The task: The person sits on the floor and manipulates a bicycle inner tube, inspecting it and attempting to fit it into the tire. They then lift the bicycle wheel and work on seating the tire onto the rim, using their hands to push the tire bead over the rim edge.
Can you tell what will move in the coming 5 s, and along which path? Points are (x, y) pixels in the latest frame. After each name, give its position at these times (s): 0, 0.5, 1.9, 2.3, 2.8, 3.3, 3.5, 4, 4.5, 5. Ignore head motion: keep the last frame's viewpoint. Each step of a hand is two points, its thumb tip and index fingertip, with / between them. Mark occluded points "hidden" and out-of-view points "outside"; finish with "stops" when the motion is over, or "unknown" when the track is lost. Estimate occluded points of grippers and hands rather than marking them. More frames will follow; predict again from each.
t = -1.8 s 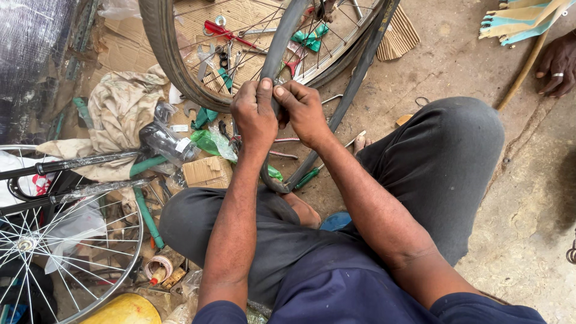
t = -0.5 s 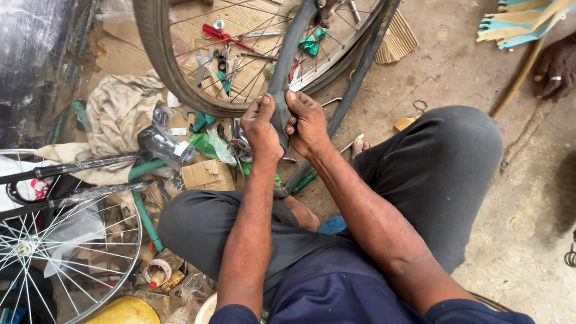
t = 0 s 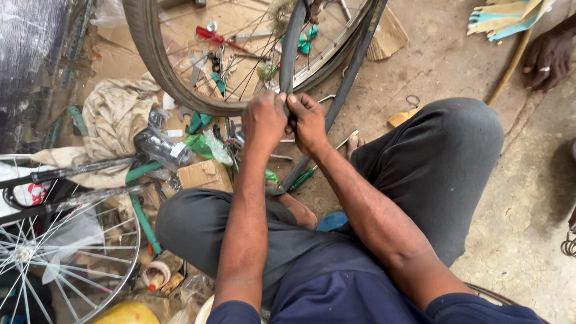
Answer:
grey rubber inner tube: (286, 86) (285, 83) (279, 82) (282, 81) (277, 88) (280, 90) (282, 93) (262, 102) (260, 120) (240, 121)
left hand: (283, 94)/(275, 104) (290, 91)/(281, 108) (270, 92)/(284, 96) (277, 95)/(285, 108) (264, 97)/(279, 105) (266, 96)/(274, 99) (269, 99)/(279, 99) (246, 93)/(251, 104) (251, 130)/(251, 128) (234, 143)/(227, 140)
right hand: (291, 96)/(288, 106) (290, 88)/(285, 101) (283, 88)/(283, 117) (281, 92)/(289, 121) (282, 95)/(282, 121) (286, 98)/(286, 119) (290, 98)/(291, 116) (260, 149)/(264, 149) (265, 125)/(266, 131) (267, 118)/(268, 126)

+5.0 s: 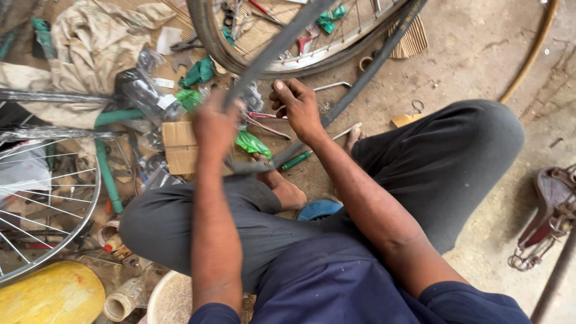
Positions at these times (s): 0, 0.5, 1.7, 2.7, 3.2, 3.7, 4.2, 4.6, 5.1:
grey rubber inner tube: (243, 83) (139, 122) hidden (373, 79) stops
bicycle wheel with treaded tire: (301, 14) (301, 14) hidden outside outside outside outside outside outside
left hand: (237, 104)/(230, 99) (45, 119)/(38, 113) unknown
right hand: (278, 85)/(275, 94) (282, 100)/(284, 103) (370, 64)/(369, 52) (370, 76)/(386, 40) (389, 76)/(388, 54) (392, 69)/(393, 51) outside outside (573, 9)/(550, 18)

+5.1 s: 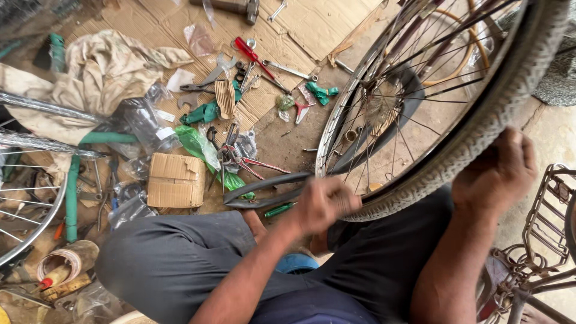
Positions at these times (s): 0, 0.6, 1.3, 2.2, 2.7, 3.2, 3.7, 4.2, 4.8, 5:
bicycle wheel with treaded tire: (423, 99) (423, 113) (433, 132) (434, 107) (431, 110) (437, 103) (444, 101) (461, 124) (437, 131) (433, 108)
long silver wrench: (290, 70) (290, 70) (319, 89) (332, 101) (300, 107) (327, 101) (344, 103) (329, 112) (383, 65) (383, 59)
left hand: (356, 198)/(348, 194) (290, 81)/(285, 75) (314, 96)/(320, 89) (338, 106)/(335, 91) (303, 116)/(313, 115) (325, 109)/(330, 98) (335, 114)/(342, 96) (321, 123)/(311, 137) (393, 36)/(391, 39) (374, 49)/(372, 42)
right hand: (517, 140)/(504, 142) (540, 174)/(512, 165) (534, 195)/(520, 196) (443, 112)/(453, 113) (458, 121)/(469, 124) (454, 127)/(467, 127) (440, 124)/(454, 122) (418, 137)/(432, 129) (404, 137)/(413, 133) (407, 143)/(415, 139)

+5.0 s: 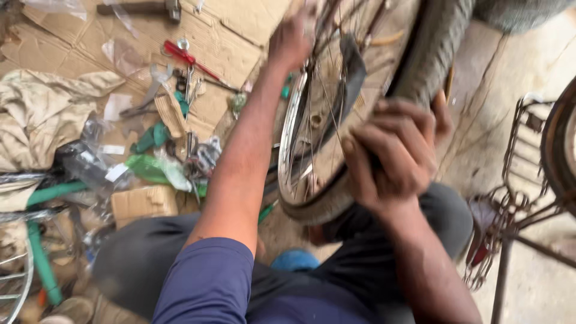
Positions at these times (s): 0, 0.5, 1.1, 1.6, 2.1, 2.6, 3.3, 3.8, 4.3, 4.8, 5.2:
bicycle wheel with treaded tire: (364, 90) (351, 59) (358, 44) (362, 45) (361, 50) (353, 55) (342, 53) (348, 56) (357, 57) (359, 55) (351, 57)
long silver wrench: (318, 39) (312, 20) (323, 23) (277, 113) (305, 41) (299, 59) hidden hidden (281, 118) (311, 17) (297, 81)
left hand: (310, 28)/(308, 21) (290, 23)/(312, 32) (317, 42)/(319, 30) (260, 76)/(286, 102) (297, 43)/(302, 37) (302, 55)/(295, 47) (299, 47)/(304, 40) (274, 61)/(293, 60) (281, 74)/(292, 77) (305, 58)/(302, 60) (312, 67)/(305, 65)
right hand: (348, 132)/(355, 126) (355, 125)/(362, 119) (353, 120)/(359, 117) (354, 125)/(360, 119) (354, 127)/(359, 123) (359, 132)/(366, 125) (358, 119)/(366, 116) (359, 124)/(364, 119) (353, 124)/(359, 119) (350, 124)/(358, 118) (352, 120)/(358, 114)

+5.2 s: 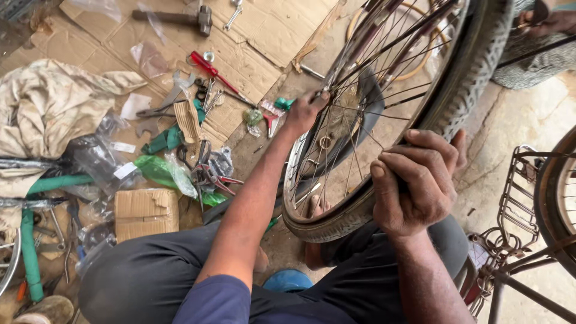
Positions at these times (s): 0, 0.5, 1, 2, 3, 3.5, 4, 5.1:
bicycle wheel with treaded tire: (383, 103) (390, 106) (391, 111) (386, 110) (397, 108) (421, 111) (426, 109) (398, 114)
long silver wrench: (311, 108) (344, 50) (345, 50) (305, 118) (297, 139) (338, 75) (355, 43) (341, 56)
left hand: (327, 98)/(320, 94) (334, 64)/(333, 51) (321, 72)/(324, 63) (304, 93)/(316, 90) (326, 82)/(320, 83) (338, 66)/(333, 65) (332, 50)/(338, 41) (315, 67)/(322, 68)

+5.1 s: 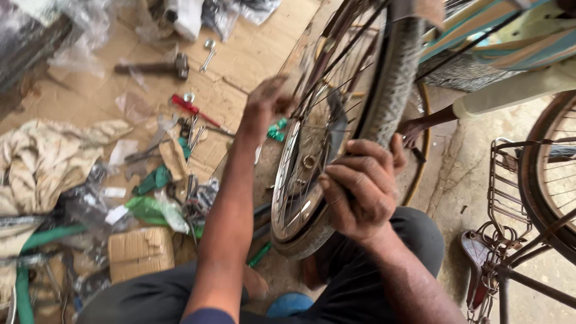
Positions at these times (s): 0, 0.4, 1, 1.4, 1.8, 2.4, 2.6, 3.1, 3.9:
bicycle wheel with treaded tire: (342, 121) (334, 119) (326, 110) (326, 108) (326, 103) (329, 107) (329, 108) (326, 109) (326, 101)
long silver wrench: (301, 76) (276, 149) (293, 106) (290, 105) (286, 102) (288, 109) (286, 105) (286, 106) (287, 92)
left hand: (279, 89)/(287, 90) (289, 126)/(284, 114) (298, 106)/(292, 114) (295, 106)/(291, 103) (298, 100)/(290, 116) (293, 107)/(289, 103) (294, 105)/(288, 111) (292, 105)/(290, 119) (300, 89)/(293, 105)
right hand: (323, 174)/(329, 168) (334, 174)/(338, 168) (337, 175)/(341, 170) (340, 173)/(345, 167) (338, 173)/(342, 168) (333, 173)/(337, 167) (332, 172)/(337, 166) (333, 174)/(337, 168) (341, 172)/(345, 167)

